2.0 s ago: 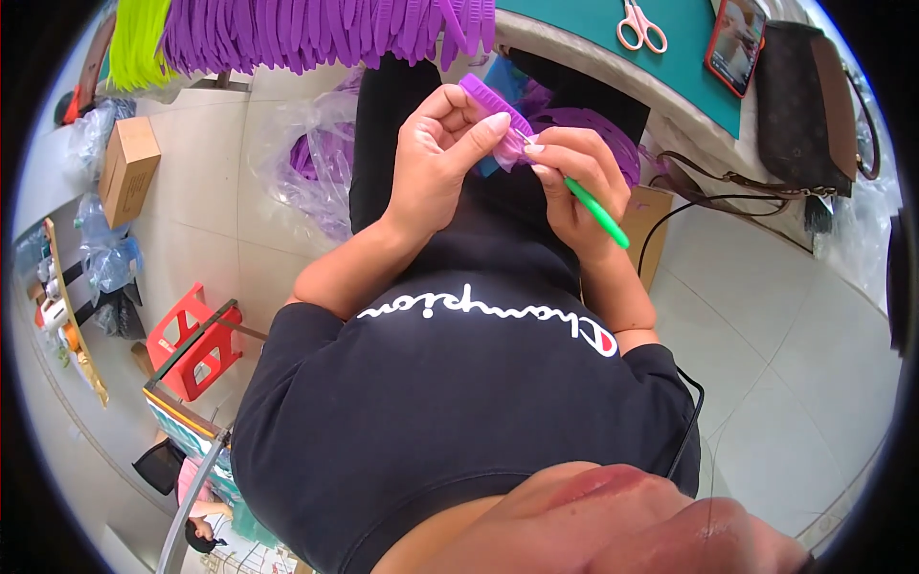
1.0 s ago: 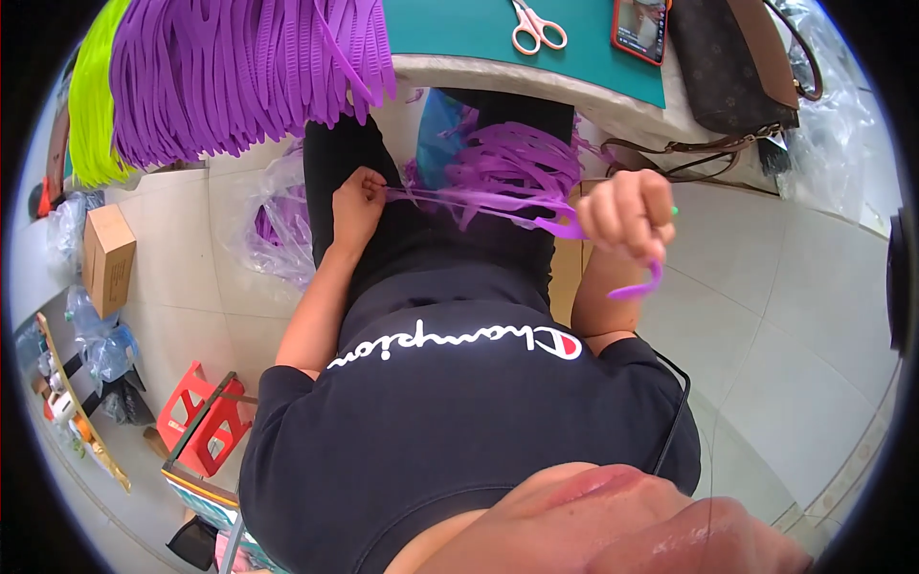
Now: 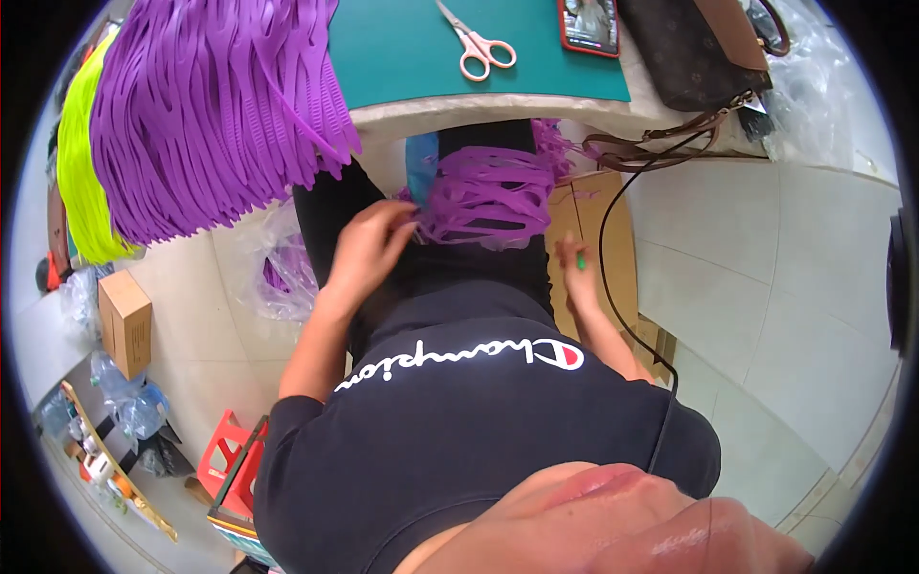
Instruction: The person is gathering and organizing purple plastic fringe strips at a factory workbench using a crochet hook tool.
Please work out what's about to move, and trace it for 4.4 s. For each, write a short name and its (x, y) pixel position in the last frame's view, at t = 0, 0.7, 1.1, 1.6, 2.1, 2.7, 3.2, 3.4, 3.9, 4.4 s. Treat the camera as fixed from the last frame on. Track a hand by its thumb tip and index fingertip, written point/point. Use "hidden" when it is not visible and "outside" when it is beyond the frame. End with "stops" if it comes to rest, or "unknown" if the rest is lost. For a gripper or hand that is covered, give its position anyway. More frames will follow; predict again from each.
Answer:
green-handled hook tool: (580, 261) (604, 201) (586, 226) (571, 264) (743, 332) (526, 224) (533, 254) (523, 260) (560, 197) (564, 168)
bundle of purple strips: (485, 197) (532, 172) (611, 225) (343, 403) (537, 430) (464, 360) (288, 393) (234, 370) (347, 234) (430, 208)
left hand: (413, 229)/(410, 209) (539, 211)/(535, 151) (519, 226)/(521, 199) (251, 274)/(289, 137) (409, 339)/(515, 156) (398, 264)/(379, 209) (360, 244)/(401, 204) (394, 228)/(407, 190) (420, 170)/(424, 153) (450, 182)/(437, 158)
right hand: (568, 234)/(566, 246) (573, 167)/(569, 159) (506, 185)/(565, 145) (499, 314)/(540, 235) (689, 314)/(724, 271) (440, 248)/(501, 210) (445, 231)/(502, 222) (435, 213)/(490, 222) (509, 168)/(517, 169) (509, 168)/(509, 167)

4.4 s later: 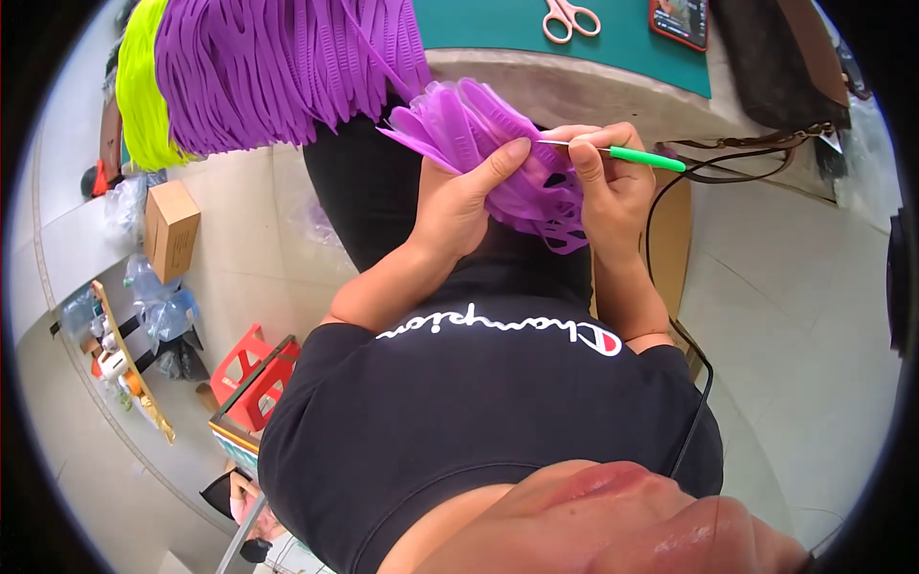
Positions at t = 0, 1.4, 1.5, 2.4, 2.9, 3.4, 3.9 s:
green-handled hook tool: (636, 156) (613, 162) (614, 160) (618, 159) (735, 146) (651, 152) (614, 178)
bundle of purple strips: (495, 158) (472, 172) (473, 172) (472, 166) (517, 188) (485, 170) (475, 169)
left hand: (520, 144)/(512, 118) (497, 158)/(490, 143) (497, 157)/(490, 141) (499, 151)/(498, 138) (534, 214)/(536, 193) (508, 163)/(508, 151) (503, 160)/(498, 146)
right hand: (582, 143)/(582, 142) (561, 156)/(558, 155) (562, 154)/(559, 155) (562, 153)/(561, 152) (692, 89)/(695, 88) (597, 142)/(598, 138) (549, 166)/(552, 160)

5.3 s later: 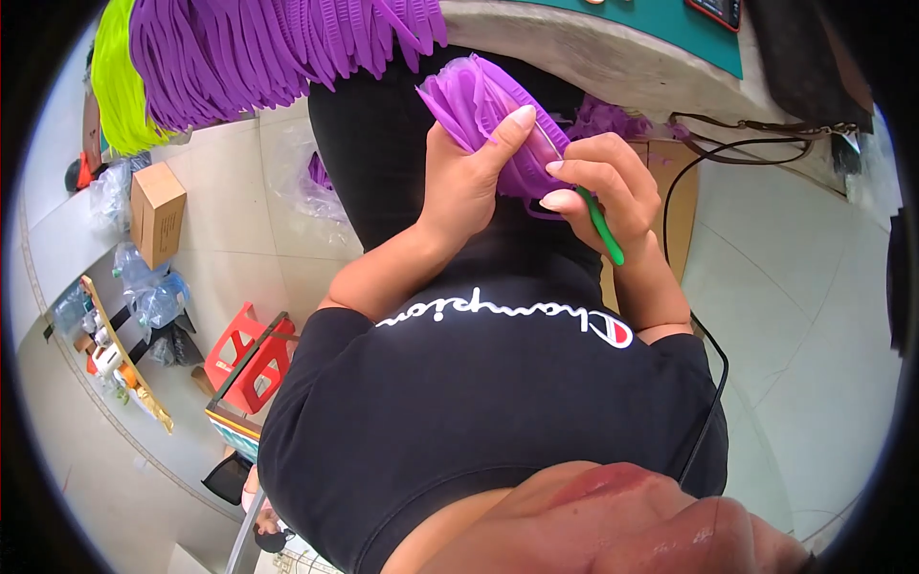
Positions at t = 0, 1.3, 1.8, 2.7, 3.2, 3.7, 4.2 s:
green-handled hook tool: (597, 221) (673, 195) hidden hidden hidden hidden hidden
bundle of purple strips: (492, 126) (532, 159) (509, 147) (457, 168) (505, 199) (489, 204) (471, 183)
single purple strip: (530, 110) (601, 163) (743, 210) hidden hidden outside hidden
left hand: (524, 110)/(525, 113) (520, 121)/(513, 111) (445, 94)/(453, 90) (463, 204)/(472, 159) (516, 228)/(540, 196) (499, 226)/(529, 200) (465, 159)/(509, 156)
right hand: (533, 203)/(560, 166) (645, 172)/(635, 175) (858, 327)/(853, 331) unknown

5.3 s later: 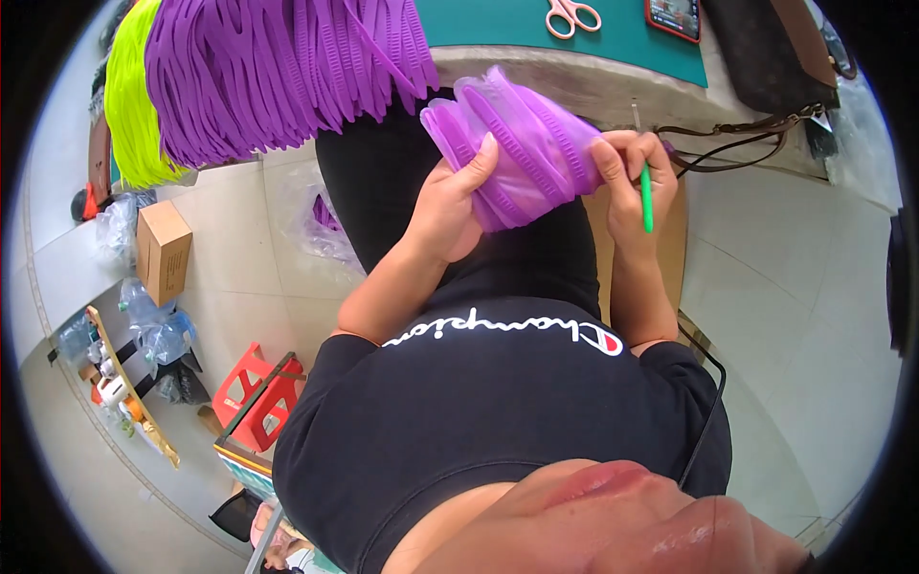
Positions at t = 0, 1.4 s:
green-handled hook tool: (646, 194) (614, 178)
bundle of purple strips: (514, 151) (477, 148)
left hand: (487, 135)/(515, 127) (519, 152)/(517, 135)
right hand: (596, 147)/(629, 173) (571, 165)/(559, 155)

